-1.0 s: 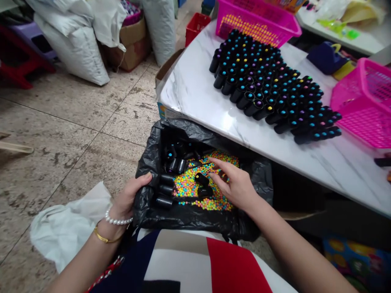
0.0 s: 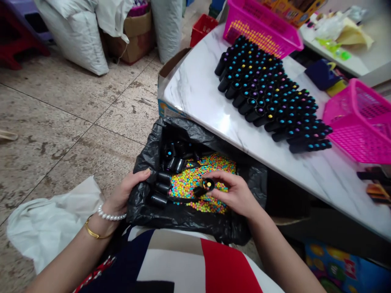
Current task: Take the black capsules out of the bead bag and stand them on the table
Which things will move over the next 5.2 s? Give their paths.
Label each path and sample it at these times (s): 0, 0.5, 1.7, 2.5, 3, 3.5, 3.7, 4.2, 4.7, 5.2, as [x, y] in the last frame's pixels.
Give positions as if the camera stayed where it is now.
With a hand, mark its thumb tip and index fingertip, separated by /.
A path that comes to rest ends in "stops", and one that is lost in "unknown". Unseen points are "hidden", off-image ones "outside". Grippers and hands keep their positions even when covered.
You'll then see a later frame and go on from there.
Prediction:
black capsule with yellow tip: [207, 186] [248, 172] [293, 143] stops
black capsule with blue tip: [199, 192] [199, 192] [189, 198] [197, 192] [280, 170] [298, 153] stops
black capsule with blue tip: hidden hidden hidden hidden hidden hidden [177, 165] [175, 164] [188, 179] [203, 187]
right hand: [208, 190]/[206, 179] [251, 177]/[253, 166] [190, 198]/[179, 193] [198, 199]/[192, 187] [278, 175]/[283, 166] [306, 171]/[323, 165] [236, 186]/[235, 177] [186, 172]/[176, 169] [193, 184]/[185, 177] [204, 192]/[200, 182]

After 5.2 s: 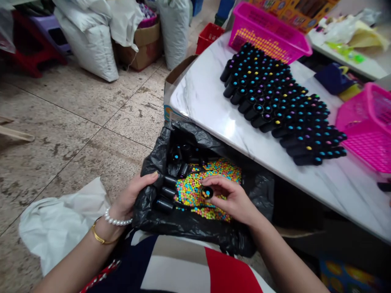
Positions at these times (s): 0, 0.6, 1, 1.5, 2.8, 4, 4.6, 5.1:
black capsule with blue tip: [208, 193] [283, 158] [247, 175] [198, 195] [288, 157] [293, 150] stops
black capsule with purple tip: [184, 170] [184, 170] [184, 170] [184, 170] [184, 170] [201, 197] [212, 191] [281, 143]
left hand: [161, 175]/[167, 171] [161, 179]/[163, 174] [164, 180]/[168, 175] [165, 178]/[170, 171] [163, 180]/[166, 176] [161, 177]/[168, 174] [163, 178]/[170, 176] [164, 185]/[165, 173]
right hand: [208, 199]/[205, 188] [279, 163]/[290, 155] [247, 180]/[247, 169] [197, 201]/[189, 194] [281, 157]/[283, 151] [203, 201]/[196, 191] [219, 197]/[211, 187] [275, 155]/[297, 147]

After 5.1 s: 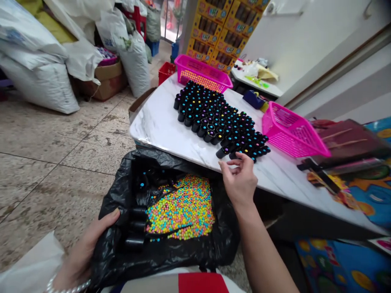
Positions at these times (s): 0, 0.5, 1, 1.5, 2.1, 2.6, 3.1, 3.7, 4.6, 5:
black bag-lined bin of beads: [171, 212] [172, 209] [176, 206] [166, 206] [172, 206] [173, 207] [169, 210] [170, 210] [173, 208] [176, 207]
black capsule with blue tip: [139, 212] [139, 212] [139, 212] [180, 206] [179, 219] [190, 209] [254, 187] [221, 196] [194, 205] [186, 217]
left hand: [129, 218]/[132, 203] [125, 213]/[134, 206] [127, 208]/[136, 198] [124, 207]/[133, 199] [126, 208]/[135, 203] stops
right hand: [221, 163]/[234, 153] [219, 160]/[219, 151] [146, 197]/[142, 184] [186, 210]/[172, 201] [185, 222]/[175, 216] [193, 215]/[187, 205] [253, 192]/[256, 180] [226, 202]/[219, 191] [200, 208]/[190, 204] [192, 219]/[183, 214]

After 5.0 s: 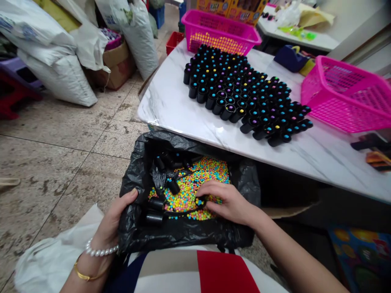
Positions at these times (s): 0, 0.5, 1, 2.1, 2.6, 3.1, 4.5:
black bag-lined bin of beads: [189, 190] [188, 193] [187, 196] [182, 193] [185, 192] [183, 192] [186, 194]
black capsule with blue tip: [201, 200] [267, 164] [292, 141] stops
black capsule with blue tip: [173, 186] [173, 186] [173, 186] [183, 194] [189, 207] [207, 193] [211, 190]
right hand: [207, 202]/[197, 197] [267, 171]/[274, 159] [305, 152]/[316, 143] [187, 197]/[173, 184] [191, 209]/[180, 202] [210, 197]/[203, 187] [217, 192]/[207, 185]

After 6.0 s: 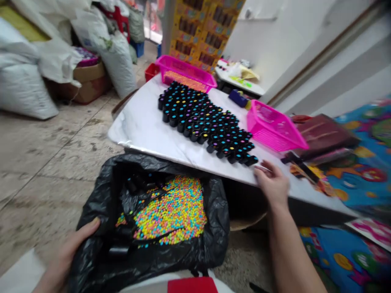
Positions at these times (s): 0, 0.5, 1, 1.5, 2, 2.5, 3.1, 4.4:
black capsule with blue tip: [124, 233] [124, 233] [171, 208] [170, 221] [177, 212] [186, 205] [191, 202] [257, 158]
right hand: [257, 169]/[264, 162] [147, 230]/[130, 227] [177, 211]/[165, 203] [174, 226]/[166, 217] [185, 214]/[175, 207] [188, 210]/[182, 199] [198, 204]/[191, 197] [272, 164]/[277, 159]

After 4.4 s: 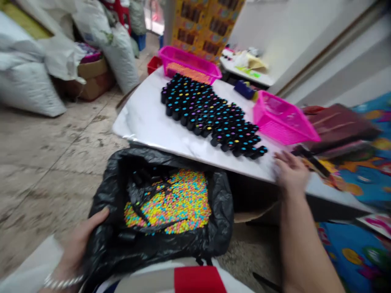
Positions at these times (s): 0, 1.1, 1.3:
black capsule with blue tip: hidden [140, 187] [129, 224]
left hand: [113, 206]/[123, 205] [114, 206]/[124, 196] [110, 210]/[122, 202]
right hand: [275, 157]/[281, 152] [141, 193]/[138, 172] [146, 209]/[136, 187]

